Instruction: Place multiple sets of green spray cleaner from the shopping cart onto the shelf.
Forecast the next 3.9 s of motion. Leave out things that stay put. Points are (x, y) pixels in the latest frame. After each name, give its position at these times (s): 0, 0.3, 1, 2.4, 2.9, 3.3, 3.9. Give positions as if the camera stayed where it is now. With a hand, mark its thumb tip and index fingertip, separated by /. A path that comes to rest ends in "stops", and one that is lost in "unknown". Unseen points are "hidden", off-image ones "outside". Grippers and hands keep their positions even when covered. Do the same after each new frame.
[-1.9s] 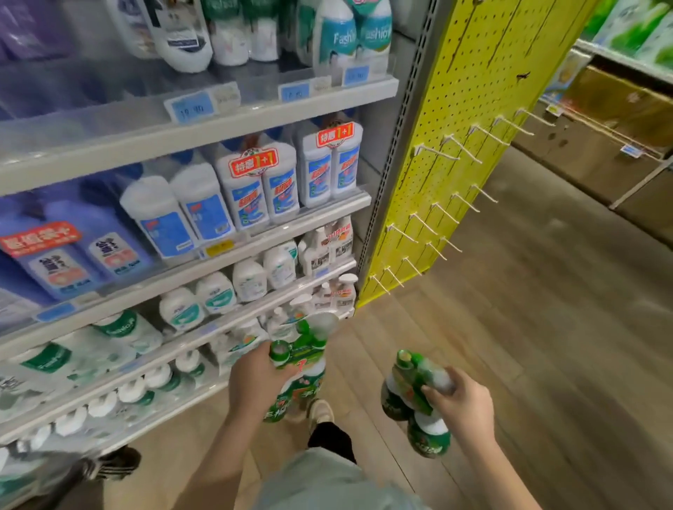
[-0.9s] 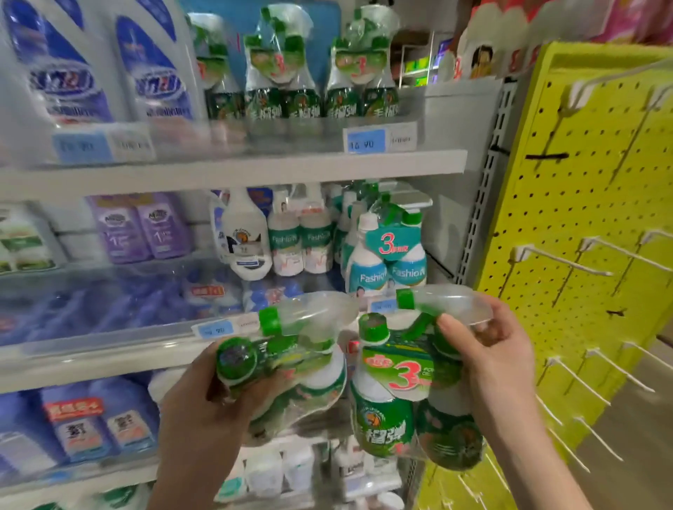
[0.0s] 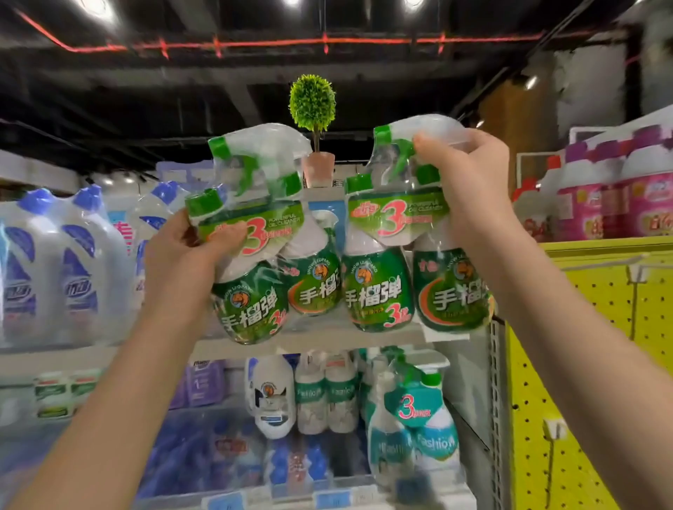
green spray cleaner multipack: (268, 240) (276, 216) (307, 246) (310, 259) stops
green spray cleaner multipack: (410, 228) (390, 203) (390, 248) (388, 254) (385, 252) (383, 253) (379, 252)
left hand: (247, 228)/(233, 206) (265, 204)/(254, 186) (306, 230)/(297, 222) (308, 285)/(281, 259) (307, 283)/(282, 256) (306, 282)/(284, 259) (314, 266)/(304, 261)
right hand: (412, 138)/(423, 138) (394, 126)/(411, 131) (391, 190)/(411, 186) (386, 278)/(411, 247) (385, 276)/(406, 254) (384, 275)/(400, 258) (377, 266)/(389, 266)

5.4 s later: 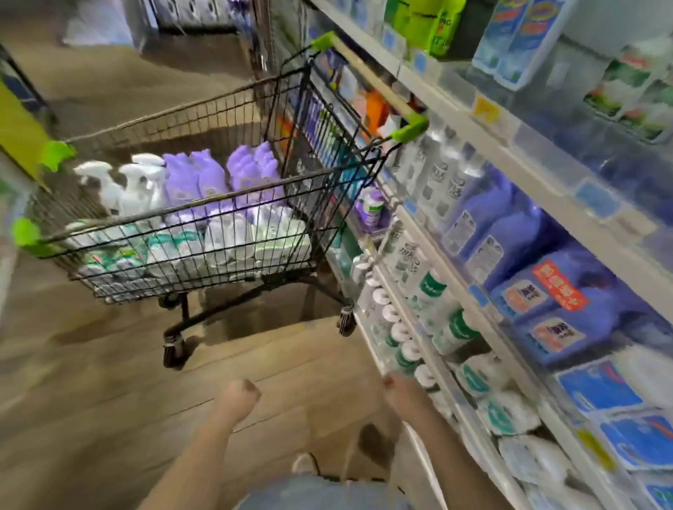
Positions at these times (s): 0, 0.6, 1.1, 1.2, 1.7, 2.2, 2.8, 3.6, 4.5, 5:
green spray cleaner multipack: (97, 236) (97, 236) (97, 236) (97, 236) (109, 232) (119, 243) (126, 227) (184, 210) (183, 211) (185, 203)
green spray cleaner multipack: (110, 263) (110, 263) (110, 263) (110, 263) (110, 263) (110, 263) (110, 263) (123, 262) (100, 231) (105, 208)
left hand: (256, 392)/(253, 394) (142, 262)/(141, 263) (94, 198)/(92, 199) (102, 201)/(99, 201) (112, 211)/(99, 221) (114, 215)/(97, 224) (103, 206)/(98, 206) (147, 231)/(136, 225) (96, 207)/(85, 203) (89, 208)/(88, 189)
right hand: (381, 388)/(379, 387) (229, 202)/(229, 202) (177, 198)/(194, 211) (168, 204)/(182, 215) (153, 210)/(160, 217) (121, 218)/(128, 224) (118, 200)/(129, 204) (177, 190)/(185, 191) (182, 193)/(188, 190) (183, 189)/(187, 179)

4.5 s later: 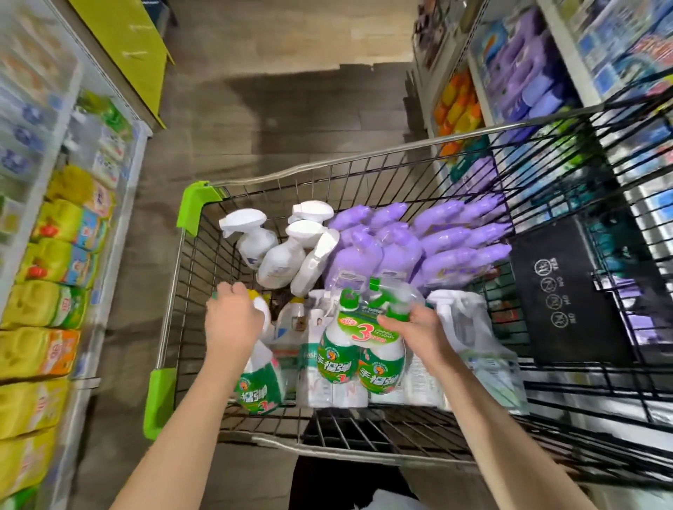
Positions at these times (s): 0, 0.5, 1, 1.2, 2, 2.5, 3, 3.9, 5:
green spray cleaner multipack: (365, 339) (379, 341) (380, 338) (380, 339) (488, 306) outside outside outside hidden
green spray cleaner multipack: (250, 358) (265, 331) (269, 330) (269, 328) (371, 309) outside outside outside hidden
left hand: (249, 310)/(234, 299) (245, 333)/(244, 291) (265, 337)/(249, 323) (268, 332)/(253, 323) (342, 230)/(320, 211) outside outside outside unknown
right hand: (377, 323)/(383, 312) (386, 328)/(397, 315) (392, 325)/(400, 304) (392, 329)/(401, 311) (512, 295)/(536, 271) outside outside outside unknown

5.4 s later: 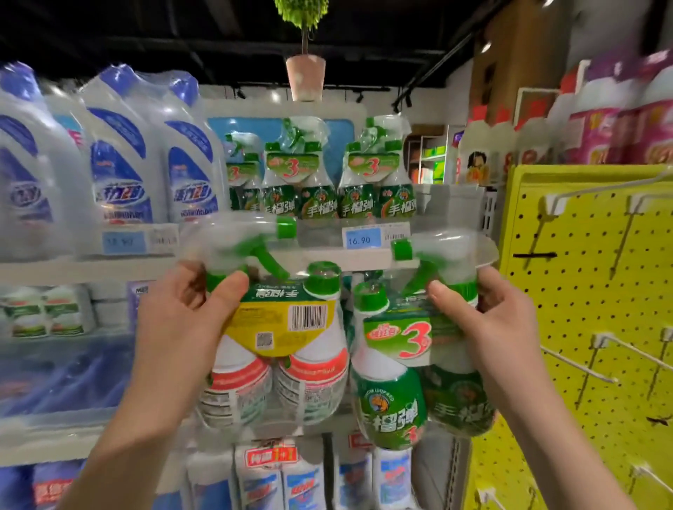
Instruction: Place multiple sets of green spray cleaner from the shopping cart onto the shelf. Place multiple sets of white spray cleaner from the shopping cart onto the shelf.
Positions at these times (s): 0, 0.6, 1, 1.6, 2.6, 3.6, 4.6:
green spray cleaner multipack: (423, 339) (412, 92) (386, 116) (378, 171) (382, 170) (375, 167) hidden
green spray cleaner multipack: (271, 324) (259, 75) (268, 129) (282, 167) (285, 171) (282, 169) hidden
left hand: (248, 270)/(242, 257) outside/(231, 16) (248, 73)/(251, 86) (272, 118)/(274, 130) (289, 169)/(278, 172) (259, 227)/(264, 218) unknown
right hand: (429, 287)/(432, 270) (412, 15)/(415, 15) (396, 54)/(402, 56) (387, 129)/(394, 128) (391, 144)/(403, 148) (346, 215)/(347, 210) outside

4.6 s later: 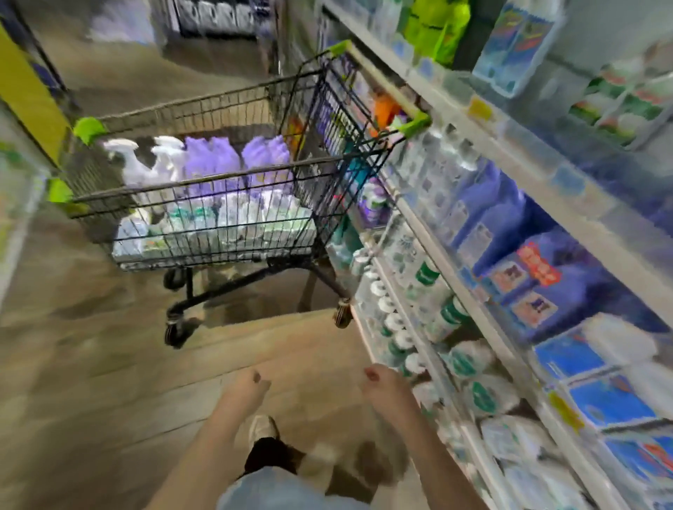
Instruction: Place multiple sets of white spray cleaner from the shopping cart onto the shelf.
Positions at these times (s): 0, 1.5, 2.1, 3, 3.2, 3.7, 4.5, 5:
white spray cleaner twin pack: (191, 221) (191, 221) (193, 221) (191, 210) (192, 211) (186, 200) (175, 116) (229, 72)
white spray cleaner twin pack: (240, 216) (240, 216) (238, 216) (250, 236) (246, 231) (241, 218) (235, 120) (290, 92)
left hand: (266, 380)/(254, 385) (168, 192)/(162, 197) (194, 210)/(182, 224) (190, 200)/(193, 209) (189, 209)/(190, 203) (188, 195)/(179, 192) (178, 121)/(159, 112) (223, 80)/(211, 57)
right hand: (363, 377)/(361, 369) (213, 176)/(221, 181) (219, 198)/(227, 199) (231, 204)/(249, 213) (231, 203)/(244, 206) (230, 193)/(233, 189) (224, 101)/(235, 93) (275, 68)/(287, 56)

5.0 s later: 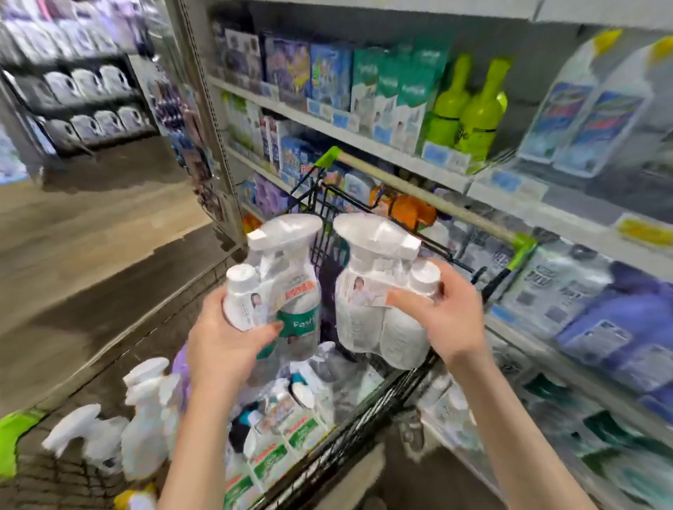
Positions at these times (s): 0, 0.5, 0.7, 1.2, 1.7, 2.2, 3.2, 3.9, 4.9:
white spray cleaner twin pack: (276, 300) (489, 361) (568, 456) outside outside hidden hidden outside hidden
white spray cleaner twin pack: (385, 294) (610, 479) outside outside outside hidden hidden hidden hidden
left hand: (278, 323)/(238, 290) (481, 387)/(474, 326) (556, 483)/(549, 418) outside outside unknown
right hand: (386, 294)/(399, 270) (615, 465)/(656, 474) outside outside unknown

